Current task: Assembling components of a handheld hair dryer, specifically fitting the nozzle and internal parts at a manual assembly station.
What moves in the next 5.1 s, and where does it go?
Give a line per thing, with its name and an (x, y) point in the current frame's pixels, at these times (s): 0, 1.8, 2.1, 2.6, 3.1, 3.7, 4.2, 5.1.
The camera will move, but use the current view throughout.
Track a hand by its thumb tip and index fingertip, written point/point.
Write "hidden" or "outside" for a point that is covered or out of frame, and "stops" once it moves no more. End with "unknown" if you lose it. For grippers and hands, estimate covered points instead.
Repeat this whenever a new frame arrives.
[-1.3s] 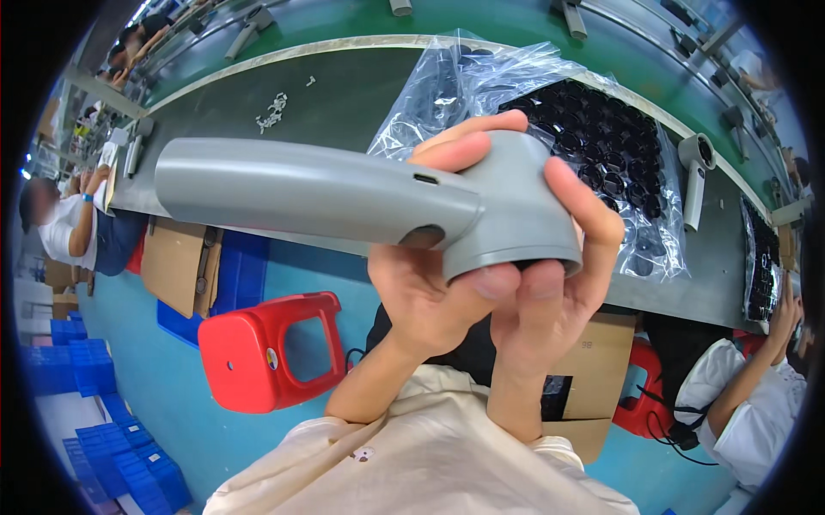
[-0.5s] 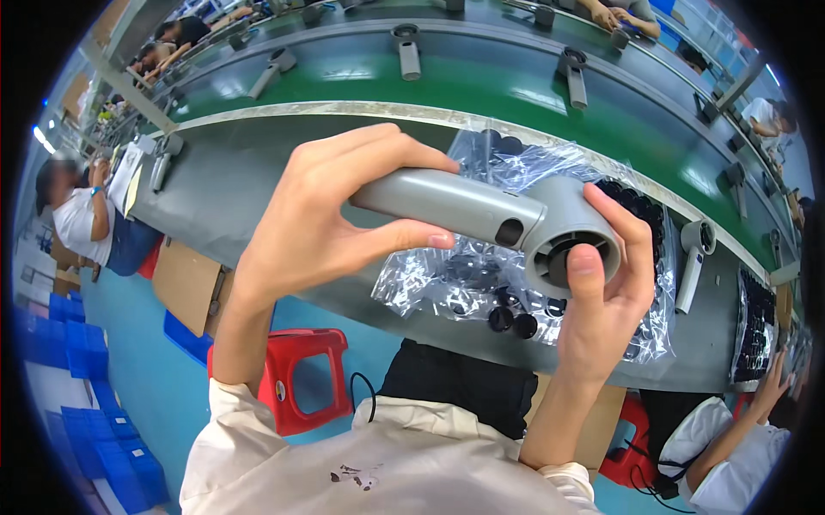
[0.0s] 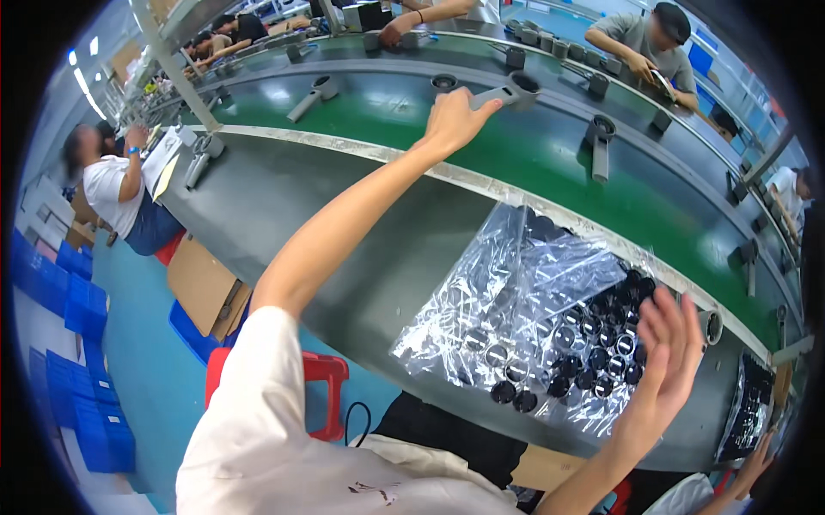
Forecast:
gray hair dryer housing: (500, 95) (390, 123) stops
gray hair dryer housing: (443, 85) (260, 320) (253, 307) (274, 302) (326, 306) (334, 298) (407, 317) (454, 272)
small gray plastic clip: hidden (400, 304) (391, 303) (376, 300) (354, 295) (354, 294) hidden hidden
left hand: (499, 105)/(469, 108) (275, 309)/(294, 308) (281, 316)/(297, 314) (307, 316)/(321, 316) (349, 313)/(363, 307) (364, 321)/(364, 307) (365, 318)/(370, 292) (426, 292)/(443, 286)
right hand: (667, 339)/(687, 294) (406, 258)/(410, 246) (412, 301)/(410, 290) (413, 305)/(402, 290) (384, 301)/(376, 290) (389, 304)/(381, 292) (414, 316)/(422, 294) (605, 398)/(617, 404)

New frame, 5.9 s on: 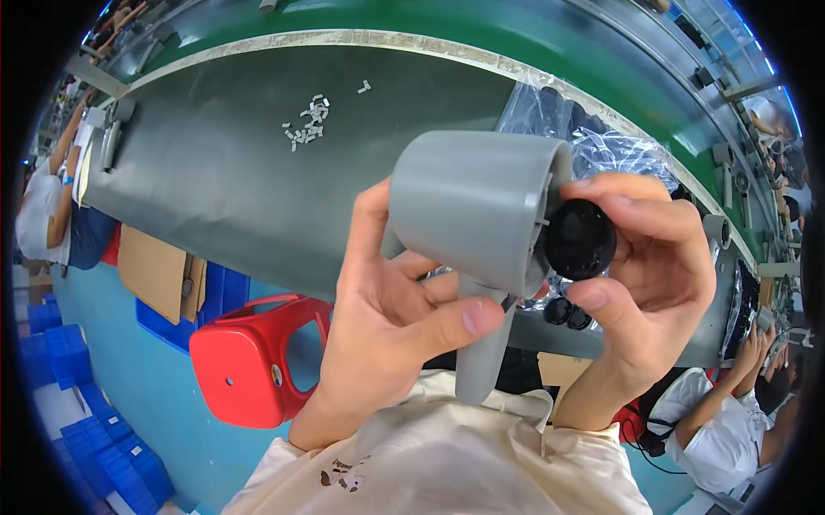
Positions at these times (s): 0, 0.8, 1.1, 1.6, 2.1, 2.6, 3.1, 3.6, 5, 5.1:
gray hair dryer housing: (480, 245) (508, 274) (506, 274) (415, 242) (313, 271) (293, 264) (542, 358) (638, 340) (686, 346) (683, 346)
gray hair dryer housing: outside outside outside outside outside (407, 107) (426, 126) stops
round black cap: (579, 239) (604, 267) (586, 271) (431, 181) (299, 234) (266, 198) (552, 317) (631, 366) (677, 367) (673, 367)
left hand: (494, 302)/(420, 169) (515, 340)/(445, 189) (513, 339)/(448, 195) (394, 240)/(392, 180) (276, 279)/(289, 235) (241, 263)/(287, 213) (519, 379)/(458, 245) (641, 389)/(644, 300) (667, 385)/(698, 301) (666, 384)/(695, 309)
right hand: (567, 312)/(611, 196) (567, 322)/(632, 235) (562, 321)/(607, 243) (465, 96)/(440, 49) outside (381, 164)/(383, 140) (639, 312)/(596, 246) (614, 384)/(655, 292) (661, 412)/(706, 299) (664, 406)/(701, 293)

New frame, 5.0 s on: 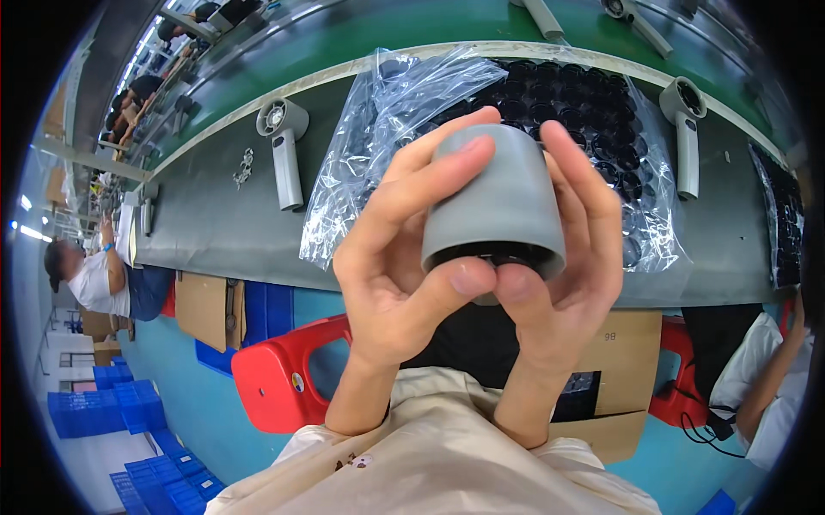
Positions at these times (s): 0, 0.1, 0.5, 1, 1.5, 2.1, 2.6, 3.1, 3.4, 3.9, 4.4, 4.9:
gray hair dryer housing: (492, 212) (479, 213) (458, 226) (454, 196) (439, 148) (515, 203) (488, 186) (449, 218) (442, 219) (466, 206) (540, 224) (478, 230)
round black cap: (495, 255) (480, 254) (463, 217) (539, 260) (499, 217) (499, 265) (481, 236) (458, 278) (449, 261) (501, 234) (606, 254) (544, 265)
left hand: (499, 294)/(462, 135) (486, 290)/(455, 148) (456, 229)/(436, 144) (499, 306)/(442, 196) (476, 213)/(428, 119) (492, 304)/(458, 166) (494, 264)/(360, 125) (428, 335)/(432, 154) (447, 283)/(430, 164) (483, 260)/(427, 132) (458, 422)/(468, 365) (550, 280)/(468, 108)
right hand: (481, 341)/(550, 136) (470, 327)/(536, 135) (452, 249)/(498, 137) (527, 276)/(571, 144) (495, 232)/(512, 162) (523, 254)/(519, 147) (515, 227)/(499, 161) (451, 356)/(518, 156) (452, 277)/(505, 149) (532, 233)/(531, 123) (637, 271)/(618, 150) (574, 282)/(601, 155)

